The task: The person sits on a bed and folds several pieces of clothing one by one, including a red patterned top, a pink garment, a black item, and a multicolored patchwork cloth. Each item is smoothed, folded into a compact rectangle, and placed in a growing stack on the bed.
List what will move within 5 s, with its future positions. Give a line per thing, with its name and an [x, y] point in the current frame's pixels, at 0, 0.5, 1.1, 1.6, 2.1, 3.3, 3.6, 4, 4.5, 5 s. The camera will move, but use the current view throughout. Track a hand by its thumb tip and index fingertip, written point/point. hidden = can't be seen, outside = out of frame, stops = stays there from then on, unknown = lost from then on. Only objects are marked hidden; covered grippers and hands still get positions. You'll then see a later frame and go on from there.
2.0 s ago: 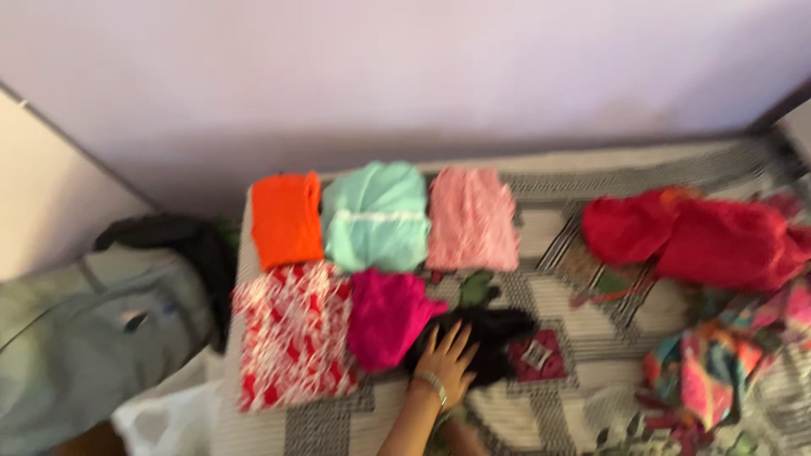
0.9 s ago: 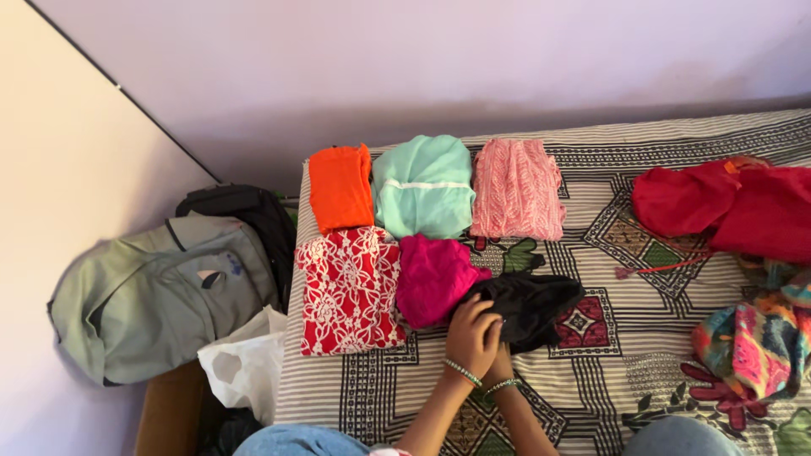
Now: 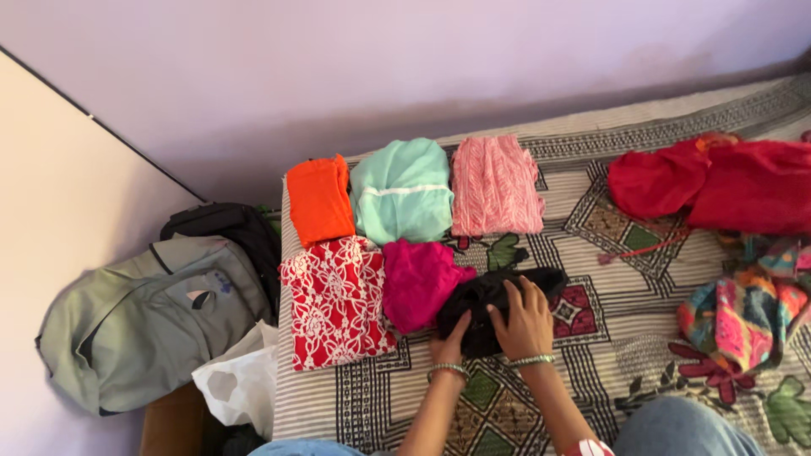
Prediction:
black garment: [497, 308] [498, 306] [506, 314] [500, 319] [508, 299] [440, 270] [421, 281] [416, 283] [413, 294] [422, 304]
magenta garment: [419, 282] [419, 282] [419, 282] [419, 282] [419, 282] [419, 282] [419, 282] [419, 282] [445, 273] [450, 283]
left hand: [469, 316]/[459, 314] [476, 317]/[465, 307] [501, 323]/[503, 307] [486, 320]/[492, 308] [483, 307]/[463, 311] [434, 274]/[415, 262] [409, 277]/[398, 278] [404, 281]/[388, 285] [393, 294]/[387, 289] [391, 300]/[384, 284]
right hand: [490, 308]/[508, 282] [480, 325]/[499, 292] [521, 313]/[532, 283] [522, 324]/[515, 303] [514, 307]/[521, 288] [461, 286]/[467, 279] [435, 291]/[463, 284] [429, 294]/[452, 285] [427, 299]/[430, 298] [440, 313]/[445, 307]

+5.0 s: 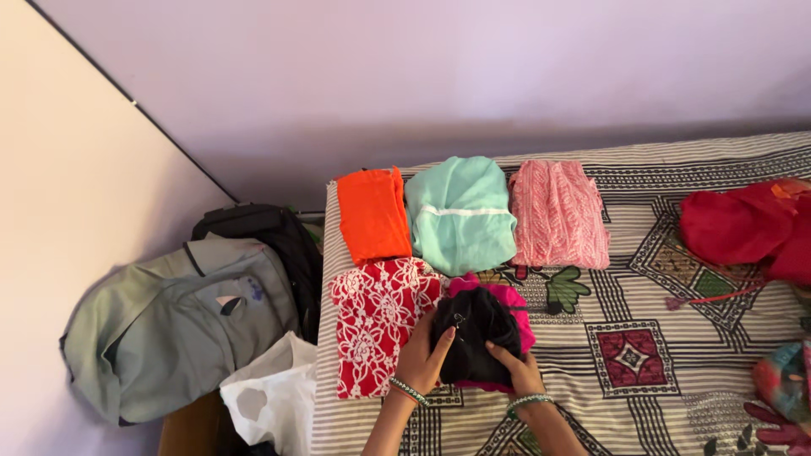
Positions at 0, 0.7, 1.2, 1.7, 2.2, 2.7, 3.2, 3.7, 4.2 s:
black garment: [475, 334] [449, 179] [439, 201] [438, 195] [434, 188] stops
magenta garment: [501, 312] [465, 216] [464, 205] [470, 195] [471, 186] [471, 186] [463, 211] stops
red and white floral top: [383, 326] [383, 326] [383, 326] [383, 326] [383, 326] [383, 326] [383, 326] [397, 313] [436, 325]
left hand: [449, 329]/[437, 309] [421, 319]/[427, 301] [422, 310]/[430, 298] [426, 305]/[432, 294] [429, 307]/[431, 295] [432, 306]/[432, 294] [409, 298]/[402, 286] [392, 321]/[359, 316] [433, 333]/[420, 318]
right hand: [493, 345]/[494, 337] [472, 188]/[466, 194] [459, 207]/[470, 216] [451, 201]/[503, 193] [423, 218]/[420, 192] [421, 226]/[423, 192] [429, 291]/[466, 269] [410, 328]/[441, 316] [448, 341]/[456, 327]

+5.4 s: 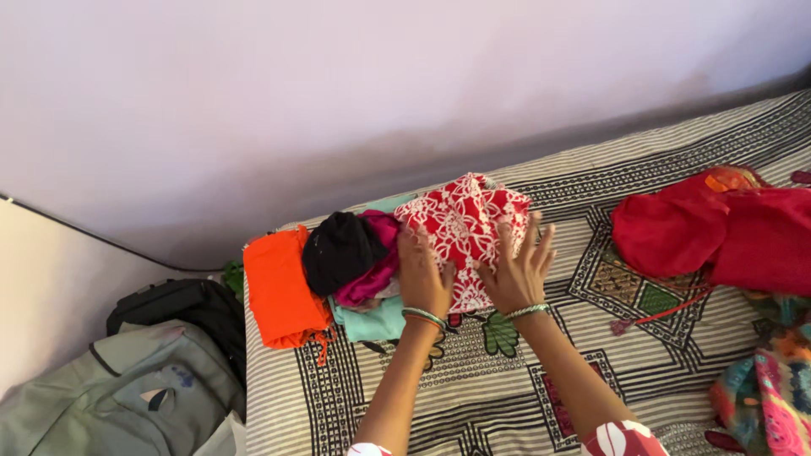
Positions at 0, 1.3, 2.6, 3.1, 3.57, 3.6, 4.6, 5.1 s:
red and white floral top: [465, 236] [491, 275] stops
multicolored patchwork cloth: [767, 395] [767, 395] [560, 362] [509, 355] [496, 355] [497, 355] [453, 368] [462, 354]
left hand: [450, 262]/[419, 234] [570, 367]/[564, 323] [364, 395]/[345, 360] [357, 406]/[328, 378] outside/[376, 401] [394, 455]/[376, 400] [346, 434]/[319, 378] [401, 402]/[390, 385]
right hand: [476, 263]/[507, 220] [610, 357]/[650, 314] [381, 390]/[407, 337] [463, 413]/[481, 350] [508, 451]/[516, 378] [507, 451]/[516, 378] [521, 419]/[558, 372] [580, 383]/[642, 355]

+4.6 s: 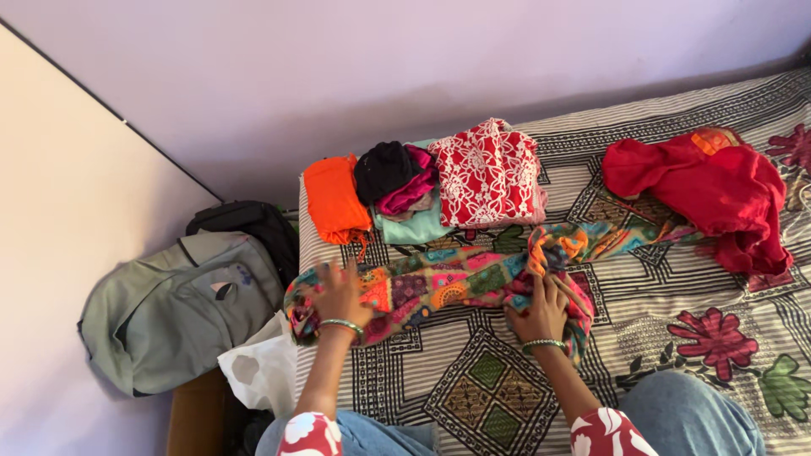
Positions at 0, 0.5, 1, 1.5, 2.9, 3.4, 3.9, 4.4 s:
multicolored patchwork cloth: [456, 284] [465, 266] [458, 242] [450, 275] [468, 251] [451, 256] [444, 229] [456, 182]
left hand: [368, 308]/[350, 264] [412, 289]/[405, 277] [311, 227]/[312, 238] [403, 293]/[376, 281] [410, 219]/[417, 207] [362, 226]/[362, 220] [320, 193]/[322, 190] [279, 154]/[259, 146]
right hand: [507, 308]/[538, 271] [545, 244]/[587, 213] [591, 234]/[638, 214] [458, 311]/[472, 298] [486, 260]/[462, 253] [528, 226]/[515, 226] [543, 170]/[546, 138] [593, 95]/[595, 60]

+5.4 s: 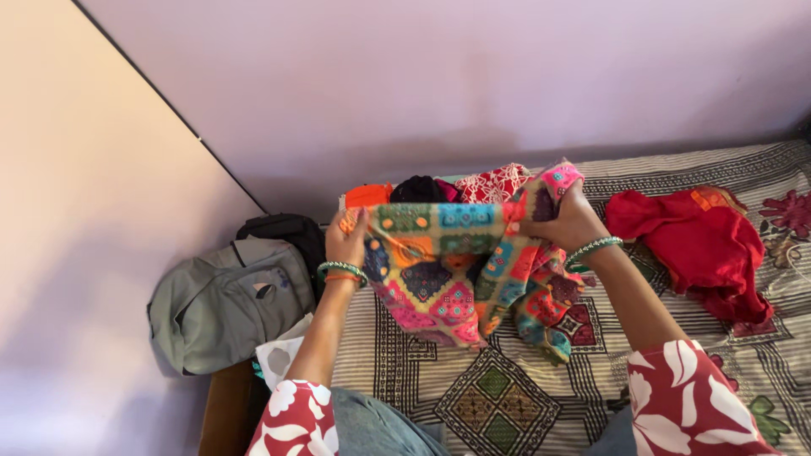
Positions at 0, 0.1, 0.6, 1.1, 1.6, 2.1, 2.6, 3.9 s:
multicolored patchwork cloth: [463, 251] [463, 248] [461, 245] [459, 200] [457, 234] [457, 232] [451, 218] [450, 176]
left hand: [362, 212]/[361, 217] [353, 202]/[351, 212] [324, 182]/[321, 192] [341, 189]/[264, 128] [331, 205]/[327, 149] [323, 197]/[318, 172] [328, 185]/[307, 173] [300, 133]/[264, 120]
right hand: [524, 222]/[555, 183] [531, 223]/[558, 179] [584, 198]/[588, 176] [614, 153]/[611, 137] [594, 164]/[595, 153] [587, 175]/[597, 176] [591, 161]/[585, 141] [642, 107]/[661, 87]

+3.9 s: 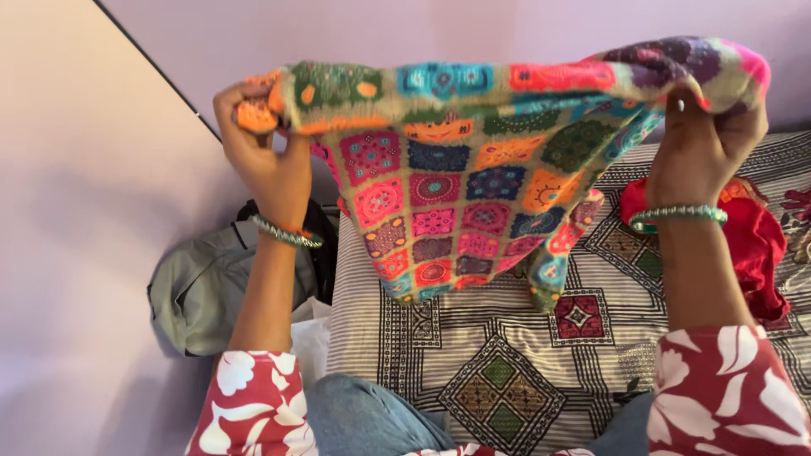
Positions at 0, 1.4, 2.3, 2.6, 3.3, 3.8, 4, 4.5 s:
multicolored patchwork cloth: [469, 171] [464, 305] [464, 305] [463, 307] [462, 314] [467, 314] [465, 314] [459, 310]
left hand: [304, 120]/[264, 105] [412, 272]/[373, 238] [416, 320]/[388, 285] [417, 322]/[389, 285] [438, 346]/[403, 308] [441, 342]/[405, 307] [440, 340]/[404, 305] [434, 341]/[399, 302]
right hand: [687, 98]/[712, 77] [526, 275]/[548, 250] [509, 317]/[535, 298] [530, 318]/[575, 302] [503, 293]/[561, 271] [490, 307]/[552, 280] [489, 306]/[550, 279] [520, 307]/[561, 279]

